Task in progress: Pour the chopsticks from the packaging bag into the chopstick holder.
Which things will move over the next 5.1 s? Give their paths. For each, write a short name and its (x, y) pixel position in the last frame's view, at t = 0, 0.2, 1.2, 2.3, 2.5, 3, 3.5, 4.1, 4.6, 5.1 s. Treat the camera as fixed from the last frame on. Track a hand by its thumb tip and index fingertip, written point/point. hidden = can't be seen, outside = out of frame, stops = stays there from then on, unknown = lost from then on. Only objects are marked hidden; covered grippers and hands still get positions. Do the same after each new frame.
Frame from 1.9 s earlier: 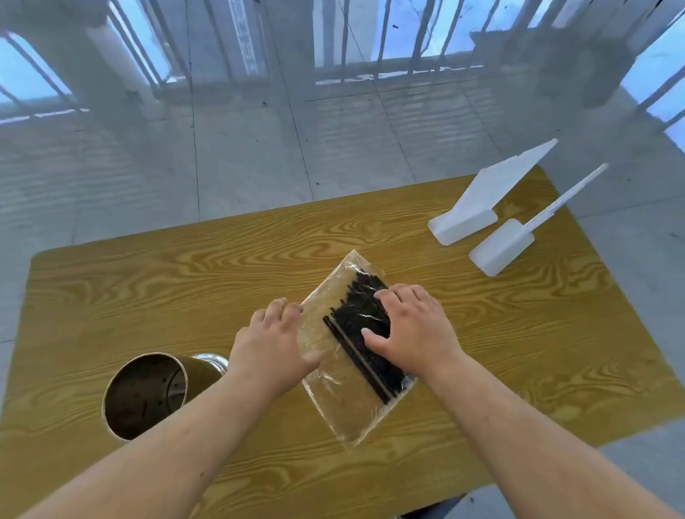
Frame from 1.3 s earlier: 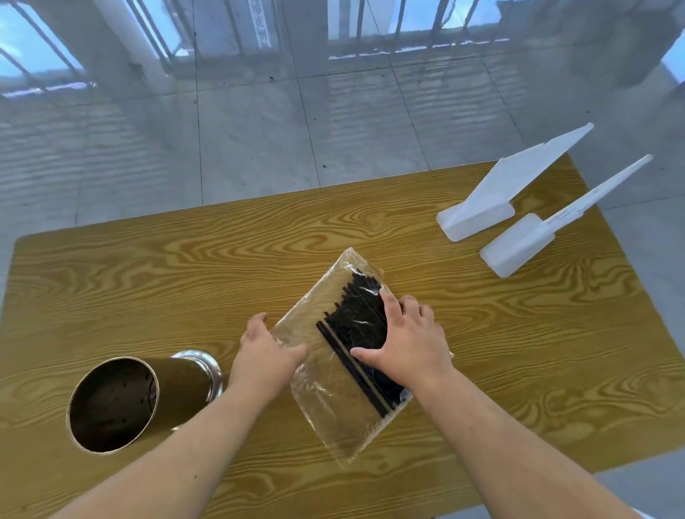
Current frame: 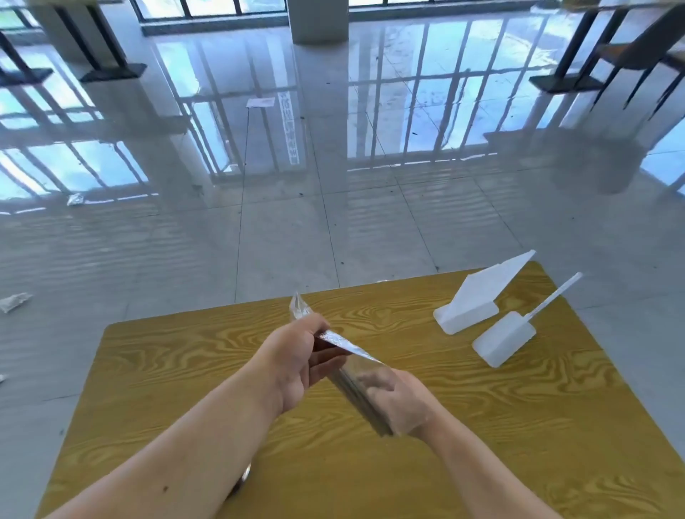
clear plastic packaging bag: (351, 362) (337, 333) (149, 258) outside outside (139, 272) (197, 298) (162, 244) (249, 249) (239, 261)
bundle of black chopsticks: (360, 398) (335, 361) (179, 335) outside (17, 483) (160, 372) (261, 388) (255, 340) (312, 340) (297, 342)
left hand: (330, 331)/(335, 337) (299, 286)/(305, 292) (89, 121)/(119, 158) outside outside outside (31, 187)/(46, 215) outside/(23, 166) (7, 215)/outside outside
right hand: (369, 385)/(359, 387) (359, 350)/(345, 353) (264, 207)/(226, 193) (8, 293)/outside (146, 282)/(81, 249) (371, 311)/(352, 303) (410, 277)/(397, 279) (354, 164)/(338, 182) (460, 195)/(438, 206) (454, 196)/(429, 209)

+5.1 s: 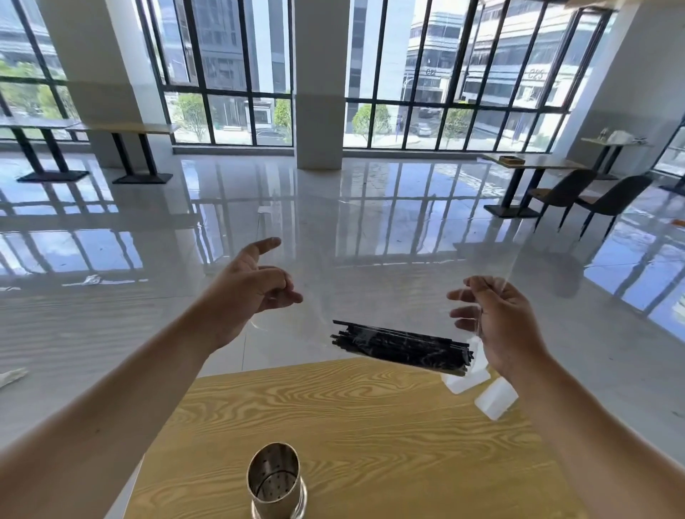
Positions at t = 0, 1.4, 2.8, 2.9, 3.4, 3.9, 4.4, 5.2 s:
clear plastic packaging bag: (380, 305) (344, 375) (331, 389) (331, 388) (319, 383) (306, 377) (297, 375) (300, 378)
bundle of black chopsticks: (402, 348) (385, 423) (374, 436) (372, 434) (352, 437) (324, 440) (277, 463) (274, 464)
left hand: (283, 283)/(283, 243) (266, 364)/(256, 355) (236, 404)/(234, 406) (233, 405)/(233, 407) (223, 406)/(223, 410) (206, 418)/(212, 417) (195, 430)/(202, 426) (199, 427)/(211, 442)
right hand: (473, 280)/(464, 285) (415, 344)/(409, 351) (383, 351)/(378, 358) (379, 349)/(375, 356) (362, 341)/(359, 349) (331, 333)/(330, 341) (308, 330)/(310, 341) (319, 334)/(320, 343)

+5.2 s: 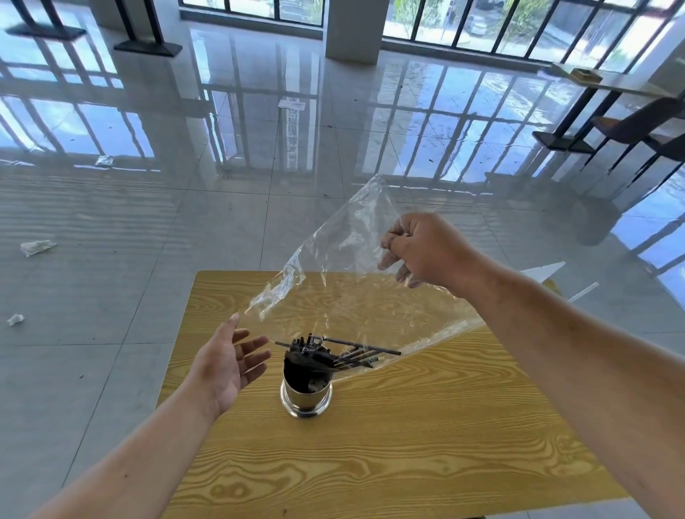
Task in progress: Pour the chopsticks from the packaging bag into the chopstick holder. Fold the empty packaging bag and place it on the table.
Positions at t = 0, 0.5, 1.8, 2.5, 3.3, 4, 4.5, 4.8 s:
clear plastic packaging bag: (359, 284) (364, 291) (379, 284) (437, 298) (458, 318) (468, 334) (479, 317) (477, 305)
left hand: (240, 317)/(251, 332) (270, 347)/(282, 343) (319, 338)/(323, 336) (317, 340)/(319, 339) (330, 347)/(323, 325) (409, 340)/(387, 312) (452, 356)/(426, 368) (460, 322)/(444, 335)
right hand: (385, 238)/(386, 248) (393, 243)/(395, 249) (417, 239)/(416, 245) (501, 248)/(493, 257) (523, 290)/(515, 296) (526, 320)/(521, 324) (541, 319)/(539, 319) (533, 326)/(530, 325)

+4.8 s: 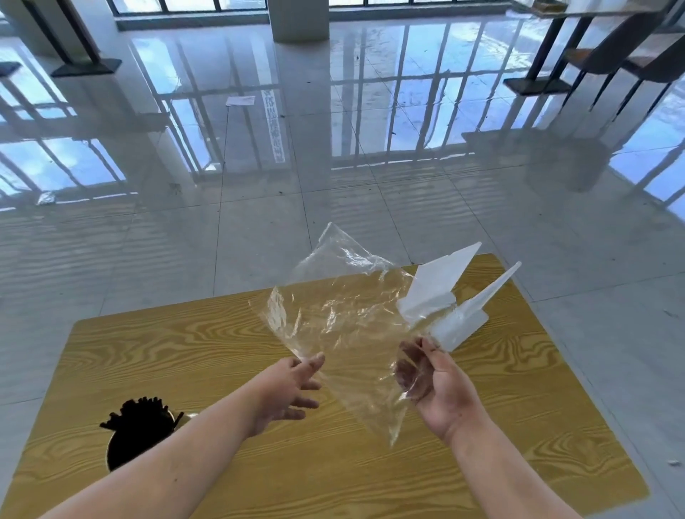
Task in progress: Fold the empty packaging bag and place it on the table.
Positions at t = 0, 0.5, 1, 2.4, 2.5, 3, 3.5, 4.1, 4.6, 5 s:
clear plastic packaging bag: (348, 326) (329, 356) (328, 353) (331, 373) (337, 376) (345, 389) (344, 391) (339, 395) (338, 393) (340, 390)
left hand: (322, 354)/(317, 368) (284, 346)/(277, 342) (270, 328)/(269, 341) (281, 348)/(291, 322) (294, 338)/(296, 325) (292, 365)/(292, 341) (344, 389)/(333, 351) (336, 408)/(333, 375) (335, 410)/(332, 376) (339, 400)/(336, 368)
right hand: (418, 341)/(411, 342) (414, 358)/(388, 369) (381, 339)/(376, 337) (378, 351)/(380, 355) (383, 370)/(385, 351) (402, 393)/(393, 380) (349, 403)/(351, 367) (342, 416)/(344, 376) (343, 416)/(345, 377) (342, 406)/(343, 372)

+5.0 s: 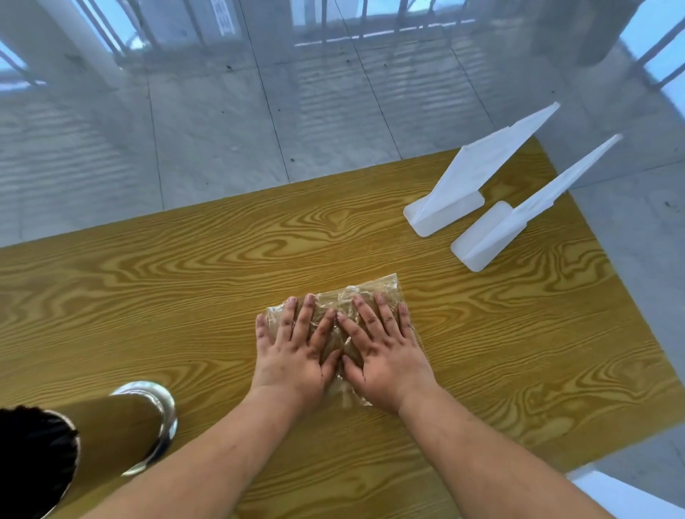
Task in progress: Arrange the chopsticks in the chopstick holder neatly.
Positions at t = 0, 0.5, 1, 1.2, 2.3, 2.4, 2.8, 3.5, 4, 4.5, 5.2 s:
clear plastic packaging bag: (337, 334) (350, 341) stops
bundle of black chopsticks: (32, 458) (32, 458) (11, 463) (29, 454) outside outside outside outside outside (21, 471) (35, 459)
left hand: (337, 348)/(329, 305) (214, 366)/(210, 301) outside outside outside outside outside unknown
right hand: (342, 354)/(340, 309) (254, 357)/(246, 312) (14, 518)/(42, 394) outside/(36, 399) outside outside outside outside outside outside (0, 446)/(18, 434)

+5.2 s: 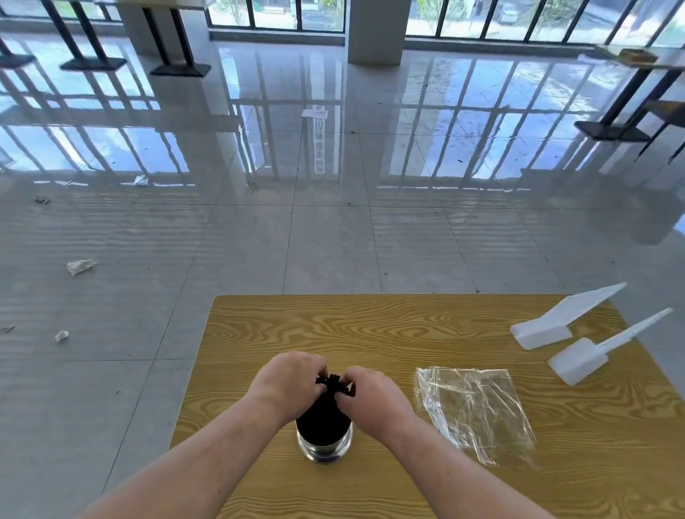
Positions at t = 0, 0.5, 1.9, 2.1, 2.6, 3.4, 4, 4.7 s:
left hand: (324, 378)/(323, 374) (333, 351)/(329, 353) (301, 361)/(296, 359) (312, 382)/(309, 354) (325, 385)/(324, 376) (297, 297)/(288, 297) (313, 352)/(310, 355) (325, 389)/(321, 365)
right hand: (340, 391)/(340, 389) (338, 382)/(343, 373) (343, 317)/(339, 350) (322, 361)/(332, 382) (345, 377)/(350, 385) (361, 357)/(354, 367) (357, 304)/(340, 327) (344, 383)/(362, 365)

